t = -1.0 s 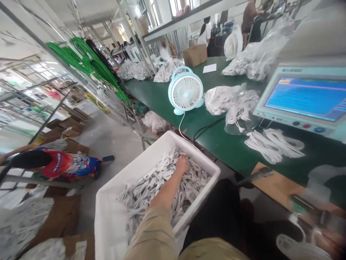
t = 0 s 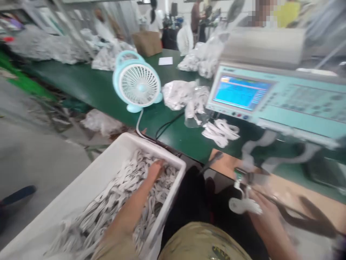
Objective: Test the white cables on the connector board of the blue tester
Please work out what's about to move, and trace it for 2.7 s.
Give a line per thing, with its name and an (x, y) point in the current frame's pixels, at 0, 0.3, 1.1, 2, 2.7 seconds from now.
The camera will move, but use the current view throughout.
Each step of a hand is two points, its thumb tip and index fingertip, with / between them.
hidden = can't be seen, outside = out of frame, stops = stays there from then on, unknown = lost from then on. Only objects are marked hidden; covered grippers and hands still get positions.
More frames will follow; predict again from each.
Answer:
coiled white cable: hidden (247, 207) (248, 214) hidden hidden
coiled white cable: hidden (166, 168) (234, 213) (249, 221) (248, 210)
coiled white cable: hidden (156, 190) (228, 223) (232, 241) (226, 220)
left hand: (163, 167)/(165, 163) (159, 170)/(158, 159) (246, 189)/(242, 191) (256, 218)/(245, 213) (246, 199)/(240, 201)

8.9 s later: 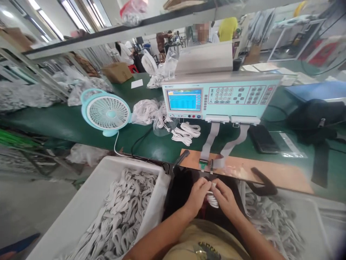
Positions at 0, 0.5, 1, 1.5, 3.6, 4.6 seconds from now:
coiled white cable: (212, 199) (211, 189) (209, 188) (210, 188) (208, 187) hidden
coiled white cable: hidden hidden hidden hidden (108, 203) (209, 210)
coiled white cable: hidden hidden hidden hidden (104, 210) (201, 211)
left hand: (210, 182)/(207, 189) (206, 181)/(207, 185) (202, 174)/(203, 183) (202, 173)/(205, 182) (107, 195)/(105, 188) (208, 188)/(209, 191)
right hand: (211, 185)/(211, 191) (210, 177)/(208, 181) (208, 176)/(208, 178) (209, 176)/(207, 174) (207, 175)/(204, 176) (248, 213)/(247, 211)

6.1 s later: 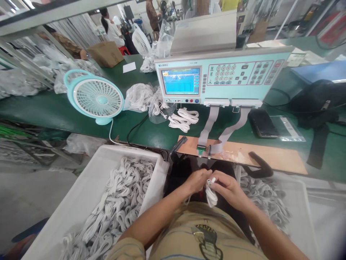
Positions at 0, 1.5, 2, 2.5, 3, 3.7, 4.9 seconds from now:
coiled white cable: (211, 193) (209, 175) (209, 174) (208, 173) (208, 173) hidden hidden
coiled white cable: (187, 199) (189, 187) (186, 183) (196, 183) (194, 181) (200, 188) (211, 191)
left hand: (211, 173)/(212, 179) (203, 164)/(203, 169) (200, 161)/(201, 169) (201, 160)/(203, 167) (201, 155)/(202, 164) (204, 162)/(209, 170) (208, 187)/(210, 184)
right hand: (212, 183)/(211, 188) (209, 163)/(209, 166) (209, 160)/(209, 164) (208, 160)/(206, 162) (208, 160)/(206, 160) unknown

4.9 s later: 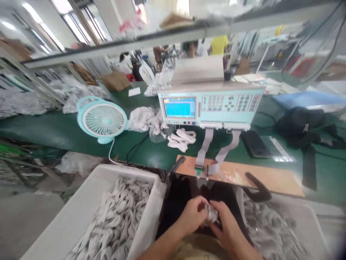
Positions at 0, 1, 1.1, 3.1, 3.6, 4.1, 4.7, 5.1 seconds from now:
coiled white cable: (211, 214) (207, 195) (205, 194) hidden hidden (202, 191) (209, 204) hidden
coiled white cable: hidden hidden hidden hidden hidden hidden (201, 221) (210, 226)
coiled white cable: hidden hidden hidden hidden hidden hidden (189, 215) (198, 220)
left hand: (207, 210)/(210, 207) (203, 184)/(203, 186) (203, 183)/(203, 185) outside outside unknown
right hand: (213, 218)/(210, 203) (207, 184)/(207, 189) (207, 183)/(206, 187) unknown

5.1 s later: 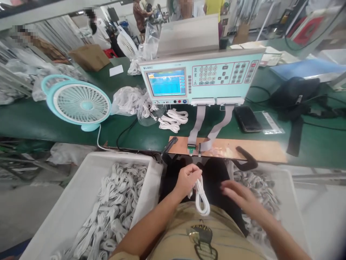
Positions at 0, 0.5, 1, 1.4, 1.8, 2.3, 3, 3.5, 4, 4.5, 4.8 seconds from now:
coiled white cable: (202, 196) (213, 183) (200, 175) (201, 176) (208, 179) (207, 179) (204, 180) (202, 182) stops
coiled white cable: (191, 193) (189, 196) (187, 199) (191, 199) (185, 193) (178, 185) hidden hidden hidden hidden (189, 204)
left hand: (202, 172)/(200, 177) (195, 175)/(197, 173) (201, 175)/(198, 176) (201, 178)/(200, 177) (203, 181)/(207, 182) (203, 181)/(206, 182) (203, 183)/(204, 184) (202, 186)/(204, 187) (197, 183)/(201, 183) (200, 181)/(200, 185) (200, 179)/(200, 184)
right hand: (227, 191)/(224, 187) (214, 178)/(208, 181) (205, 177)/(205, 175) (210, 173)/(210, 174) (211, 172)/(213, 173) (211, 171)/(210, 173) (210, 176)/(210, 177) (208, 181)/(208, 181) (208, 181)/(204, 179) (206, 183)/(202, 181) (207, 182)/(205, 183)

